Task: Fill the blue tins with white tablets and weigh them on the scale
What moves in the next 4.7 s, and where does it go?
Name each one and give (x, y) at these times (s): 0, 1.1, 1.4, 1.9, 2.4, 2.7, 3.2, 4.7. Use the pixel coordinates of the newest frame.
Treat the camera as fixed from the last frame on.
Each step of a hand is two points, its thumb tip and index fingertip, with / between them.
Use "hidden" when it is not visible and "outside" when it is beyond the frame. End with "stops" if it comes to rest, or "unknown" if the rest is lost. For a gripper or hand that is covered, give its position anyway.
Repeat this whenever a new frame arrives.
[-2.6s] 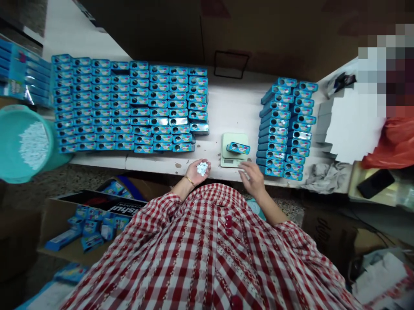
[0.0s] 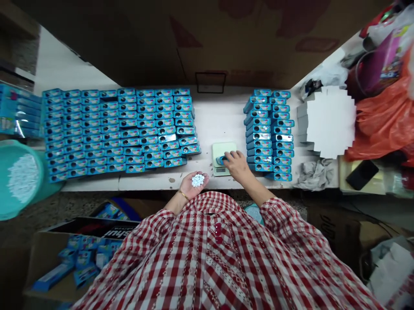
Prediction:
blue tin: (226, 160) (227, 157) (217, 159) (211, 159) (212, 158) (213, 159) (219, 158) (227, 157)
handful of white tablets: (197, 180) (193, 178) (205, 165) hidden hidden hidden (208, 158) (194, 185)
left hand: (197, 173)/(199, 172) (192, 171)/(195, 170) (205, 158)/(207, 157) (210, 153)/(214, 154) (212, 153)/(214, 153) (213, 152)/(215, 153) (209, 152)/(211, 150) (196, 177)/(198, 176)
right hand: (228, 164)/(224, 165) (230, 161)/(230, 149) (223, 163)/(216, 156) (212, 170)/(203, 166) (213, 170)/(202, 166) (214, 169)/(203, 164) (226, 160)/(224, 152) (201, 187)/(198, 184)

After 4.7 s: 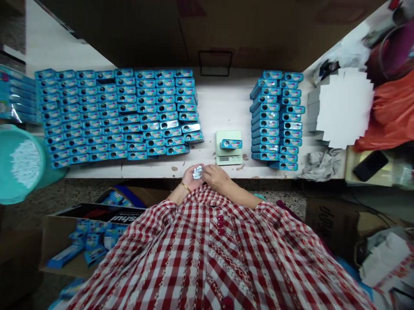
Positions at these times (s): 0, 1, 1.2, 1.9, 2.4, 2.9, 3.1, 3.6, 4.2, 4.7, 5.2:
blue tin: (231, 144) (227, 143) (226, 143) (222, 150) (228, 150) (231, 145) (232, 146) (232, 146) (232, 146) (233, 146) (225, 151)
handful of white tablets: hidden hidden hidden hidden (214, 153) (210, 155) (202, 164) (199, 169) (198, 168) (200, 166) (209, 156)
left hand: (199, 165)/(201, 164) outside outside (210, 143)/(218, 140) (217, 145)/(222, 143) (210, 148)/(212, 147) (202, 157)/(205, 155) (197, 163)/(201, 161) (197, 162)/(200, 161) (198, 160)/(201, 159) (208, 148)/(211, 146)

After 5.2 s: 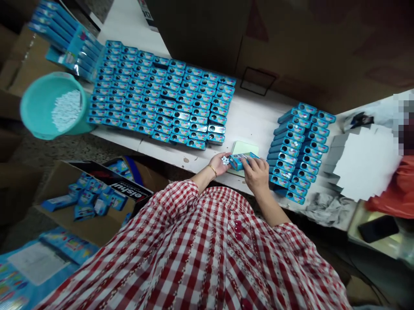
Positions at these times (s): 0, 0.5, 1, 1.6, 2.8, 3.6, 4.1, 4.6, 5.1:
blue tin: (243, 161) (244, 161) (247, 156) (247, 156) (247, 156) (244, 155) (214, 145) stops
blue tin: (279, 181) (279, 181) (279, 181) (279, 181) (279, 181) (279, 181) (279, 181) (274, 180) (248, 161)
handful of white tablets: (225, 160) (225, 159) (215, 168) (211, 179) (216, 172) (211, 170) (203, 161) (210, 159) (211, 167)
left hand: (227, 153)/(230, 152) (226, 153)/(229, 153) (216, 162)/(220, 161) (214, 174)/(218, 173) (217, 166)/(221, 164) (214, 162)/(214, 166) (207, 155)/(209, 156) (212, 155)/(214, 154) (214, 161)/(217, 162)
right hand: (246, 168)/(241, 158) (251, 167)/(250, 158) (247, 166)/(251, 156) (218, 182)/(214, 180) (257, 157)/(255, 154) (247, 160)/(248, 150) (241, 161)/(241, 155) (272, 183)/(268, 181) (254, 165)/(254, 158)

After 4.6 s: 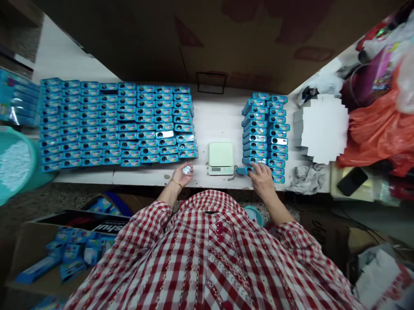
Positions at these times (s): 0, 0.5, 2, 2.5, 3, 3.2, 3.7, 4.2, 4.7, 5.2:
blue tin: (249, 171) (220, 160) (208, 161) (213, 158) (219, 157) (219, 157) (219, 157) (218, 156) (187, 163) (187, 161)
handful of white tablets: (187, 170) (190, 177) (200, 165) (203, 163) (193, 172) (189, 176) (191, 180) (190, 181) (184, 174) (192, 177)
left hand: (188, 164)/(190, 163) (191, 170)/(193, 170) (201, 157)/(205, 156) (203, 155)/(204, 155) (192, 165)/(195, 164) (189, 170)/(191, 169) (192, 174)/(195, 173) (190, 174)/(193, 173) (183, 168)/(186, 165) (193, 171)/(195, 170)
right hand: (250, 173)/(246, 172) (228, 162)/(226, 155) (209, 172)/(198, 169) (220, 160)/(215, 153) (224, 163)/(228, 149) (237, 163)/(241, 152) (238, 168)/(236, 166) (225, 163)/(224, 151) (196, 168)/(194, 159) (252, 165)/(250, 164)

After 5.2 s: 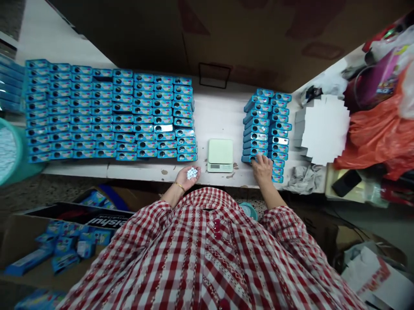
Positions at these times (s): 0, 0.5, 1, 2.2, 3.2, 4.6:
blue tin: (256, 160) (220, 157) (222, 156) (226, 153) (227, 152) (224, 154)
handful of white tablets: (191, 173) (194, 175) (186, 175) (210, 158) (214, 153) (193, 176)
left hand: (192, 168)/(194, 166) (194, 169)/(197, 168) (187, 169)/(189, 167) (212, 149)/(214, 149) (215, 146)/(217, 147) (193, 169)/(194, 169)
right hand: (253, 165)/(251, 163) (219, 161)/(215, 161) (239, 163)/(240, 156) (223, 161)/(215, 153) (226, 164)/(216, 158) (234, 165)/(240, 152)

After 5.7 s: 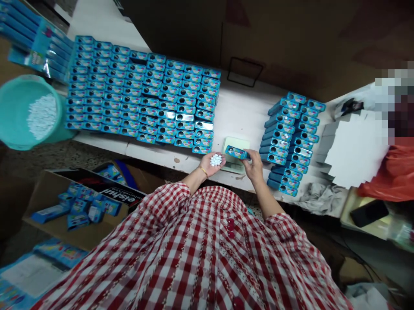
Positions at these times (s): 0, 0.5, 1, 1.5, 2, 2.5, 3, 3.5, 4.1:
blue tin: (237, 153) (238, 153) (243, 153) (244, 154) (246, 153) (239, 153) (239, 153) (239, 153) (242, 117)
handful of white tablets: (216, 159) (221, 156) (226, 154) (225, 153) (223, 153) (206, 168) (209, 159) (213, 174) (194, 172)
left hand: (217, 153)/(220, 153) (229, 146)/(231, 146) (229, 146)/(231, 146) unknown
right hand: (243, 159)/(243, 150) (238, 165)/(229, 158) (244, 163)/(236, 156) (247, 164)/(239, 156) (252, 160)/(254, 151) (247, 165)/(254, 154) (258, 175)/(257, 172) (216, 185)/(213, 180) (246, 120)/(244, 111)

